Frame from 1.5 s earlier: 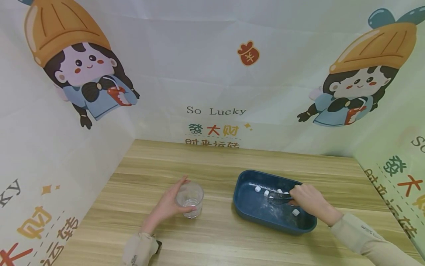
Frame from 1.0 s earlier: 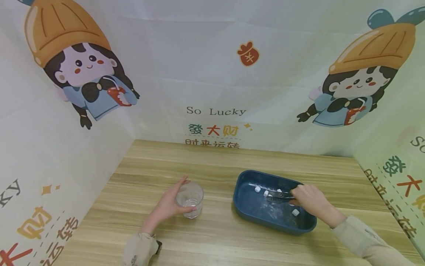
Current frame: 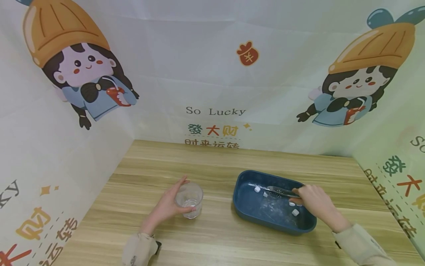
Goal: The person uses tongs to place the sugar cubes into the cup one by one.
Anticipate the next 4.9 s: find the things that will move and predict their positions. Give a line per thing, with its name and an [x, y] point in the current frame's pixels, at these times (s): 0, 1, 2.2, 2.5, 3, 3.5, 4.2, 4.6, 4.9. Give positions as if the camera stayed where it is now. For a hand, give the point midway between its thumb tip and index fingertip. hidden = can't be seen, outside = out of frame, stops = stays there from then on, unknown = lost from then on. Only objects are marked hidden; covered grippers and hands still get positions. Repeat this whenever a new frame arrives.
metal tongs: [281, 191] [284, 188] [293, 176] [294, 173] [290, 169] [284, 165] [274, 160] [263, 156] [256, 155]
white sugar cube: [268, 191] [267, 182] [275, 164] [277, 159] [273, 155] [267, 152] [256, 146] [243, 143] [236, 143]
right hand: [281, 193] [280, 189] [287, 181] [288, 177] [285, 175] [280, 172] [271, 167] [262, 163] [256, 162]

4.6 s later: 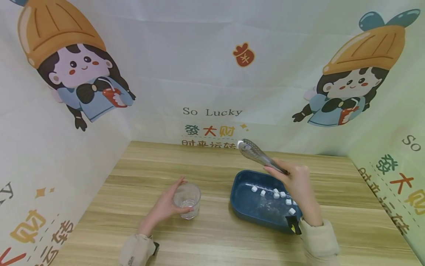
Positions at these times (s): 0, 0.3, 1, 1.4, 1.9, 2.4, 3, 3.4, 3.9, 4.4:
metal tongs: [260, 156] [253, 154] [234, 156] [225, 160] [212, 171] [205, 184] [201, 189] stops
white sugar cube: [240, 143] [233, 143] [213, 149] [204, 156] [193, 171] [187, 188] [186, 192] [184, 203] stops
right hand: [258, 163] [253, 161] [237, 164] [229, 164] [220, 173] [213, 183] [209, 186] stops

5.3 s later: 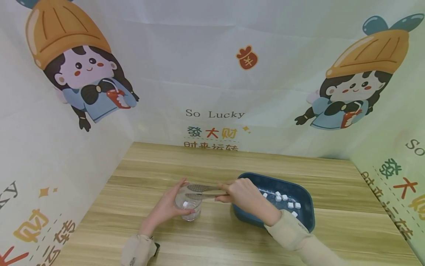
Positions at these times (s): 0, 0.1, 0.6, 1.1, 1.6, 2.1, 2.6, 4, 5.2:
metal tongs: [207, 191] [207, 191] [211, 184] [218, 179] [231, 172] [248, 167] [266, 164] [292, 177] [295, 187]
right hand: [212, 190] [211, 189] [215, 186] [220, 183] [231, 176] [245, 171] [264, 169] [286, 178] [292, 186]

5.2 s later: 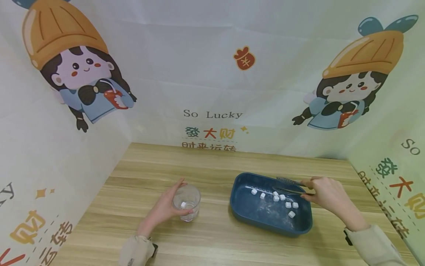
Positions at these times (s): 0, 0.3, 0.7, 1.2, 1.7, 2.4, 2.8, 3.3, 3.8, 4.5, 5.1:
metal tongs: [292, 187] [291, 190] [290, 194] [288, 195] [286, 196] [288, 199] [288, 199] [288, 200] [287, 199] [284, 198] [279, 196]
white sugar cube: [276, 199] [276, 199] [276, 199] [276, 199] [276, 199] [276, 199] [279, 200] [280, 200] [278, 199] [274, 196] [267, 193]
right hand: [289, 186] [288, 188] [287, 192] [284, 193] [284, 193] [285, 195] [286, 197] [286, 197] [283, 196] [283, 197] [276, 194]

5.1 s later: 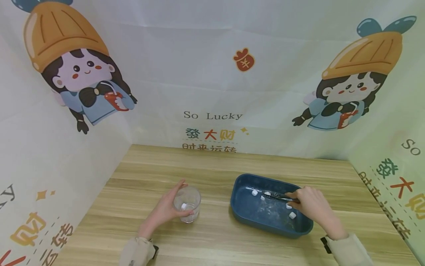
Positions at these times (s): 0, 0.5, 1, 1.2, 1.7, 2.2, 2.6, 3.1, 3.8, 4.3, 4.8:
metal tongs: [280, 197] [277, 194] [275, 190] [274, 189] [268, 184] [263, 180] [258, 175] [247, 171] [220, 174] [209, 183] [203, 191]
white sugar cube: [268, 194] [265, 191] [263, 186] [263, 184] [255, 178] [250, 174] [244, 170] [233, 167] [208, 173] [198, 183] [195, 193]
right hand: [276, 195] [274, 193] [272, 190] [271, 189] [265, 184] [261, 180] [257, 176] [247, 172] [224, 175] [214, 182] [210, 189]

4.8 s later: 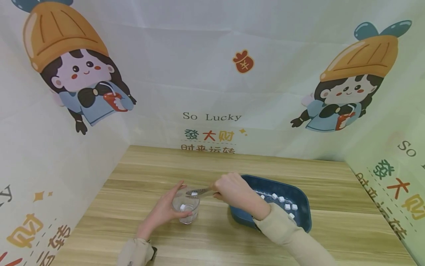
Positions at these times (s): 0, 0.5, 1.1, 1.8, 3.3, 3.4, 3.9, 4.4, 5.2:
metal tongs: [203, 192] [201, 196] [200, 196] [201, 196] [218, 184] [221, 182] [233, 178] [258, 172] [297, 179]
white sugar cube: [194, 194] [194, 199] [194, 199] [190, 207] stops
right hand: [209, 189] [210, 193] [208, 193] [208, 191] [223, 184] [225, 183] [236, 179] [258, 175] [292, 181]

